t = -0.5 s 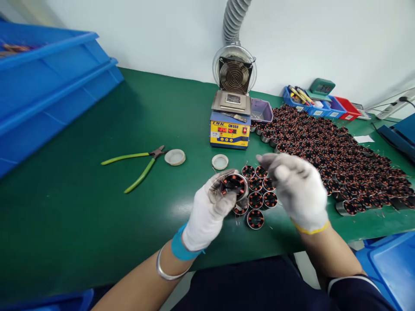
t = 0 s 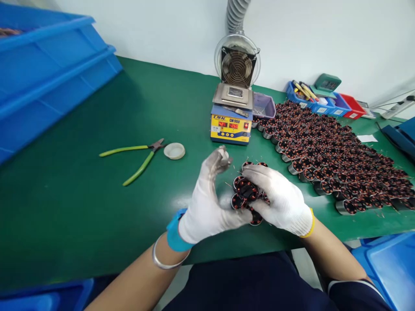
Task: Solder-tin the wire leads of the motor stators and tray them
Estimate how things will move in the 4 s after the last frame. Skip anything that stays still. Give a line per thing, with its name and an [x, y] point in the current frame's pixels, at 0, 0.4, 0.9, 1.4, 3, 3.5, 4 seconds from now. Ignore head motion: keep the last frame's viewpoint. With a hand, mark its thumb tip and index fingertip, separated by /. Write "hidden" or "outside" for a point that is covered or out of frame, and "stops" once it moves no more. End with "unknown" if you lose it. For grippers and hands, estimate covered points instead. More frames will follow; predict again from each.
copper-wound motor stator: [246, 194] [257, 183] [232, 145] [231, 151] hidden [248, 61] [245, 76]
left hand: [252, 212]/[235, 158] [231, 189]/[229, 196] [229, 169]/[207, 139] [221, 161]/[213, 139] [225, 162]/[208, 143] stops
right hand: [255, 196]/[239, 178] [268, 186]/[252, 168] [238, 152]/[226, 140] [237, 158]/[227, 149] unknown

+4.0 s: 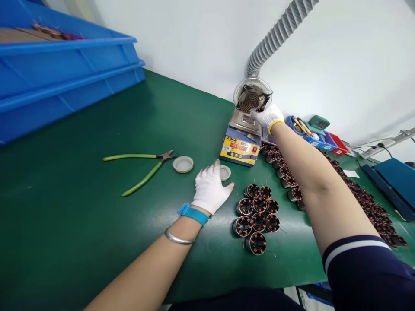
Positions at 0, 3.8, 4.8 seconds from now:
copper-wound motor stator: [259, 110] hidden [282, 219]
copper-wound motor stator: hidden [261, 226] [263, 207]
left hand: [230, 182]/[217, 161] [240, 199]/[248, 209] [230, 191]/[227, 202]
right hand: [254, 111]/[260, 115] [263, 214]/[262, 213] [264, 216]/[257, 199]

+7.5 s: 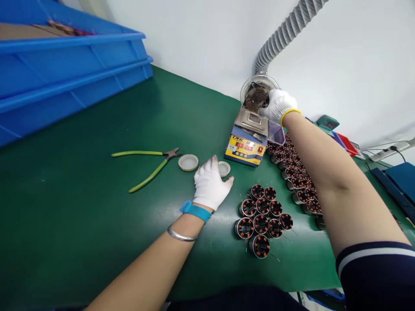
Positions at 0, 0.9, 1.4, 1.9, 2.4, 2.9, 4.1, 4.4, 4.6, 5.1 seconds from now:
copper-wound motor stator: hidden [316, 223] [290, 245] [285, 238] [282, 238] [282, 242] hidden hidden hidden hidden
bunch of copper-wound motor stators: [261, 225] [261, 225] [261, 225] [267, 225] [265, 223] [264, 225] [258, 250] hidden hidden hidden
left hand: [230, 176]/[215, 157] [238, 180]/[222, 156] [258, 268]/[254, 216] [263, 254]/[261, 207] [266, 253]/[262, 200] [260, 260]/[261, 211] [267, 301]/[248, 241] unknown

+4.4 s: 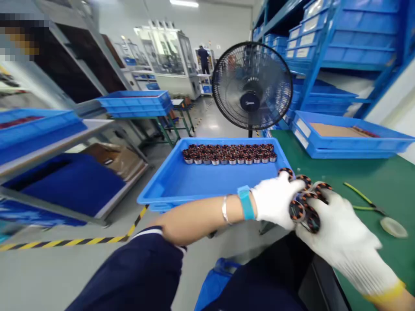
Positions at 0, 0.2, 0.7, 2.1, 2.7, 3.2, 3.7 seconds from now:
bunch of copper-wound motor stators: [306, 200] [241, 174] [199, 174] [214, 178] [216, 173] [217, 173] [210, 168]
left hand: [296, 227]/[303, 189] [233, 190]/[237, 166] [186, 175]/[191, 160] [218, 187]/[216, 181] [212, 178]/[209, 173] [218, 179]/[214, 172] [200, 169]/[191, 168]
right hand: [288, 210]/[292, 195] [236, 190]/[242, 177] [197, 193]/[202, 171] [230, 183]/[230, 176] [223, 186]/[224, 177] [228, 174]/[229, 167] [222, 184]/[220, 174]

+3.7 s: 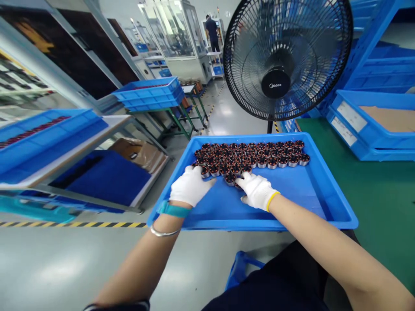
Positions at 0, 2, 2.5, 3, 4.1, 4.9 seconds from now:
bunch of copper-wound motor stators: [226, 175] hidden [231, 168] [231, 168] hidden hidden
left hand: [215, 179]/[205, 176] outside unknown

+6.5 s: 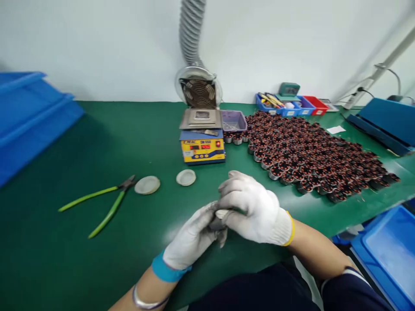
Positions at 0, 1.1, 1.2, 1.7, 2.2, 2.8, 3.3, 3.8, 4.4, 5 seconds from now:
copper-wound motor stator: [217, 221] [206, 207] [207, 208] [209, 218] [216, 226] [227, 204] [234, 191] [243, 187] [235, 184] [240, 184]
small round white flux dish: [186, 177] [186, 177] [186, 177] [186, 177] [186, 177] [186, 177] [186, 177] [223, 189] [227, 189] [228, 189]
right hand: [215, 212]/[215, 213] [223, 216]/[223, 196] [227, 212]/[227, 190] [235, 202]/[233, 205] [217, 243]/[207, 212] [228, 214]/[223, 189] [233, 200]/[231, 183] [243, 196]/[240, 179] [239, 191]/[232, 176] [242, 186]/[239, 185]

